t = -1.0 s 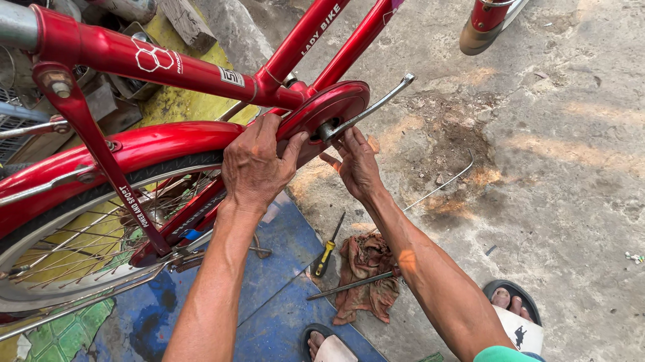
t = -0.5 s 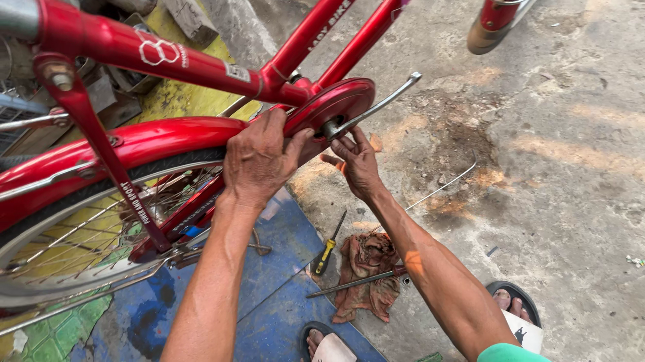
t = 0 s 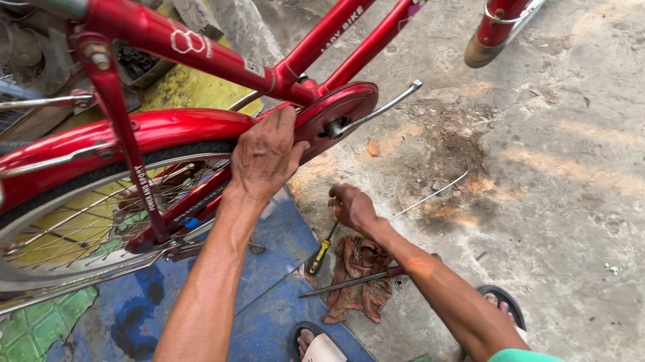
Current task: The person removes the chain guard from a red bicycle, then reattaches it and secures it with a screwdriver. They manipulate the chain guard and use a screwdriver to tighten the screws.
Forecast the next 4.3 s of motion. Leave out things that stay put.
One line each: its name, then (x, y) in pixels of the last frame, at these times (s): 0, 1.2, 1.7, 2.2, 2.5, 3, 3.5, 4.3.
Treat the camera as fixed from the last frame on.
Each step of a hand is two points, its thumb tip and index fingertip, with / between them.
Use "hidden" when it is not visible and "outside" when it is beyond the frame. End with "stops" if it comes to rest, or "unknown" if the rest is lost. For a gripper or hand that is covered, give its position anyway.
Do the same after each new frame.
yellow and black screwdriver: (319, 255) (319, 255) (324, 244) (320, 242) (318, 240) (320, 245) (322, 250) (322, 241)
detachable metal screwdriver shaft: (334, 228) hidden hidden (327, 234) (336, 194) (335, 200) (334, 206) (323, 219)
left hand: (306, 148)/(292, 114) (310, 208)/(315, 207) (317, 237)/(314, 238) (303, 238)/(302, 237) (309, 224)/(309, 225) (319, 207)/(320, 207) (306, 224)/(308, 227) (309, 240)/(310, 244)
right hand: (330, 196)/(332, 198) (315, 215)/(318, 211) (337, 239)/(332, 234) (339, 223)/(337, 223) (345, 193)/(354, 191) (334, 198)/(338, 204) (336, 202)/(338, 208) (323, 216)/(332, 224)

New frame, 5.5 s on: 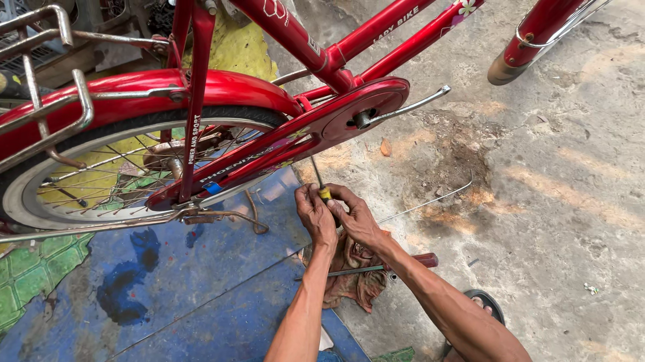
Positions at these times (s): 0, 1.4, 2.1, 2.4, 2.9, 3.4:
yellow and black screwdriver: (326, 195) (357, 189) (356, 189) (351, 191) (354, 183) (352, 180)
detachable metal screwdriver shaft: (316, 171) (333, 173) (334, 172) (334, 169) (342, 159) (340, 156)
left hand: (312, 186)/(317, 189) (305, 158)/(308, 157) (311, 155)/(315, 154) (316, 152)/(320, 153) (328, 144)/(330, 140) (324, 141)/(328, 138)
right hand: (328, 204)/(324, 188) (355, 196)/(347, 177) (352, 197)/(347, 179) (349, 196)/(343, 177) (353, 187)/(351, 167) (351, 185)/(349, 163)

